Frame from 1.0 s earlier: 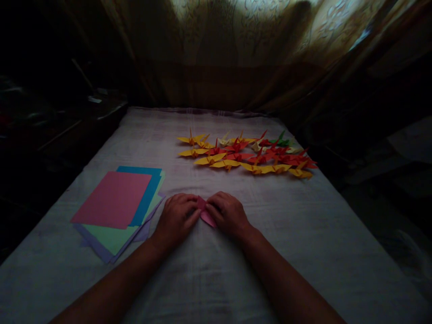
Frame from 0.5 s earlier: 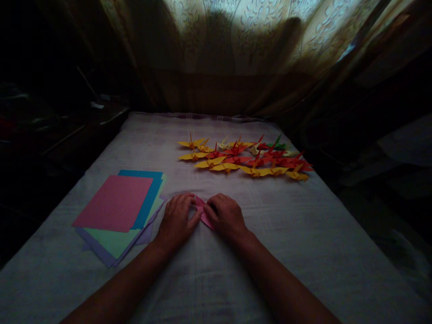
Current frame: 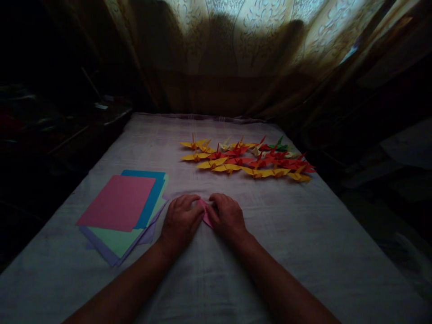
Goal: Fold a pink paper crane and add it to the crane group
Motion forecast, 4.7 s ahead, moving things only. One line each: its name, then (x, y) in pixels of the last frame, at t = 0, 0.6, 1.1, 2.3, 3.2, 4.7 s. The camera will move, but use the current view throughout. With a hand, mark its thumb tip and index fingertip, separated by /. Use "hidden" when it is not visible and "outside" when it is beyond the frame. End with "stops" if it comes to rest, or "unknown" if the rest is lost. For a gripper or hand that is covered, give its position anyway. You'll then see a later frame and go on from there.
pink paper crane: (206, 212) (206, 213) (205, 213) (197, 209) (211, 219) (204, 216)
left hand: (201, 212)/(203, 210) (200, 227)/(207, 213) (200, 223)/(208, 214) (197, 210)/(198, 206) (203, 222)/(212, 215) (202, 213)/(201, 202)
right hand: (209, 205)/(208, 202) (209, 206)/(210, 208) (213, 214)/(208, 213) (205, 218)/(203, 207) (216, 211)/(212, 212) (210, 211)/(211, 216)

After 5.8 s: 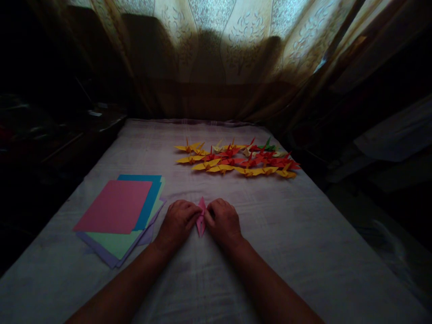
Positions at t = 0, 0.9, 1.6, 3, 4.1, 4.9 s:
pink paper crane: (201, 216) (202, 218) (203, 217) (204, 218) (205, 217) (210, 217)
left hand: (199, 214)/(202, 214) (199, 215)/(202, 213) (199, 217)/(198, 213) (201, 213)/(202, 213) (202, 216)/(202, 211) (208, 234)/(203, 207)
right hand: (208, 210)/(208, 214) (209, 208)/(209, 212) (211, 209)/(209, 214) (208, 212)/(207, 212) (211, 219)/(208, 211) (214, 217)/(211, 215)

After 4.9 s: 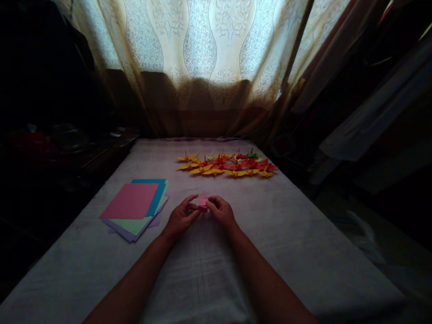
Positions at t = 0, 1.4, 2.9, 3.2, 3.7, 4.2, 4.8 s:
pink paper crane: (203, 202) (199, 215) (198, 205) stops
left hand: (201, 211)/(198, 196) (195, 210)/(197, 207) (195, 202)/(195, 198) (197, 206)/(201, 204) (199, 206)/(201, 204) (199, 208)/(201, 205) (199, 209)/(202, 208)
right hand: (206, 202)/(205, 203) (201, 210)/(199, 209) (202, 206)/(200, 206) stops

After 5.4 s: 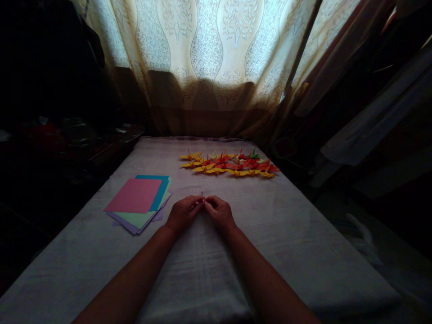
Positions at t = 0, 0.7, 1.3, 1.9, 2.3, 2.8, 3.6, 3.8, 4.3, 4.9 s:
pink paper crane: (203, 200) (201, 201) (201, 203) (200, 210) (199, 212) (199, 212) (200, 215) (199, 214) (200, 210) (201, 207)
left hand: (201, 204)/(204, 200) (202, 204)/(203, 203) (198, 202)/(199, 204) (201, 202)/(200, 195) (202, 204)/(199, 207) (202, 205)/(199, 209) (205, 209)/(202, 207) (203, 208)/(200, 208) (202, 206)/(201, 206) (201, 204)/(202, 202)

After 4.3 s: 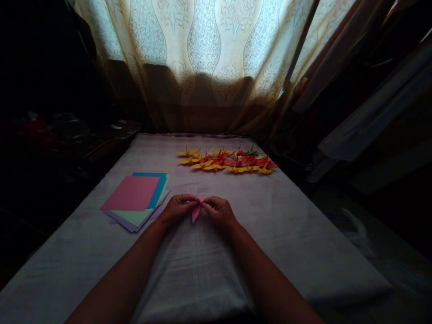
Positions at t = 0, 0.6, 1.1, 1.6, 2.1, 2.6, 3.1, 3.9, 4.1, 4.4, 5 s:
pink paper crane: (198, 207) (199, 204) (199, 200) (199, 207) (199, 209) (196, 212) (202, 204) (202, 206) (201, 208) (200, 206) (202, 195)

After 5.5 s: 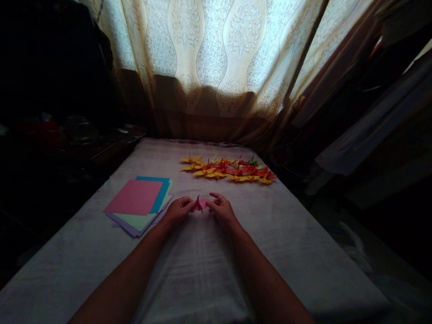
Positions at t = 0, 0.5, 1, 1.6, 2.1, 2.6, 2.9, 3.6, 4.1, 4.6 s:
pink paper crane: (200, 204) (202, 204) (203, 205) (205, 204) (215, 198) (256, 187) (259, 186) stops
left hand: (198, 202)/(193, 209) (197, 201)/(189, 209) (198, 202)/(189, 209) (196, 201)/(188, 209) (192, 195)/(189, 205) (191, 187)/(187, 195) (193, 186)/(189, 194) (195, 190)/(191, 197) stops
right hand: (206, 200)/(207, 194) (210, 203)/(210, 195) (213, 202)/(213, 195) (216, 202)/(216, 196) (225, 195)/(225, 195) (264, 182)/(265, 182) (268, 183)/(267, 184) (261, 184)/(265, 183) (263, 183)/(261, 185) (259, 186)/(261, 185)

